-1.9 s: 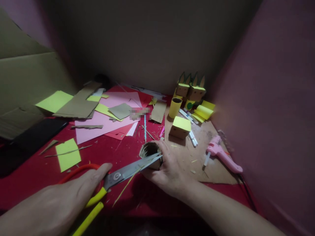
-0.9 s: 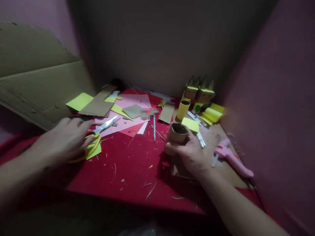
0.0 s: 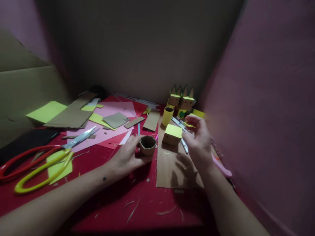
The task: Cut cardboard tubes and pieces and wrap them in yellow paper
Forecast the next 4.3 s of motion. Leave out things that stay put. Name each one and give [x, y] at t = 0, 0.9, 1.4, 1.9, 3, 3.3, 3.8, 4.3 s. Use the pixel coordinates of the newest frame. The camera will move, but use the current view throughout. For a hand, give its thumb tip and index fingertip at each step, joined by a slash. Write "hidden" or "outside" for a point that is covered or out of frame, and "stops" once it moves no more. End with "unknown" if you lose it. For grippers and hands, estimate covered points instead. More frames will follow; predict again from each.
brown cardboard tube: [147, 148] [146, 154] [142, 156] hidden [144, 159] [146, 159] [147, 157] hidden
cardboard box with yellow top: [173, 135] [146, 136] [148, 134] [149, 135] [150, 136] [149, 135] [148, 136] [153, 134]
left hand: [151, 156]/[149, 145] [131, 156]/[144, 136] [145, 153]/[143, 127] [148, 151]/[145, 130] [148, 149]/[146, 131] [148, 149]/[147, 133] [150, 155]/[145, 126] unknown
right hand: [182, 134]/[185, 119] [149, 145]/[152, 123] [145, 153]/[151, 119] [144, 156]/[153, 118] [140, 160]/[163, 111] [142, 160]/[158, 114] [148, 166]/[156, 115] [158, 143]/[169, 109]

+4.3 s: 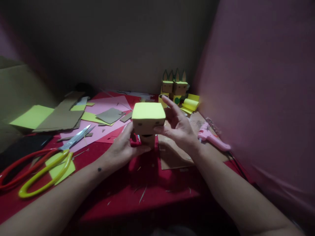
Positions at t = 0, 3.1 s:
scissors with red and yellow handles: [65, 147] [101, 135]
cardboard box with yellow top: [149, 118] [171, 118]
right hand: [155, 126]/[162, 92] [155, 127]/[156, 122]

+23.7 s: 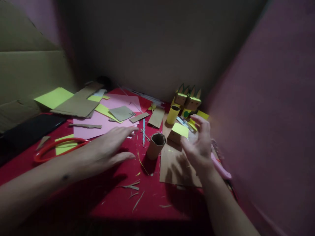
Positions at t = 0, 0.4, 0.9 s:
cardboard box with yellow top: [179, 134] [182, 129] [163, 131]
left hand: [135, 151]/[138, 131] [156, 160]/[159, 138] [155, 157]/[159, 140]
right hand: [181, 137]/[188, 118] [179, 134]/[182, 122] [162, 142]/[162, 117]

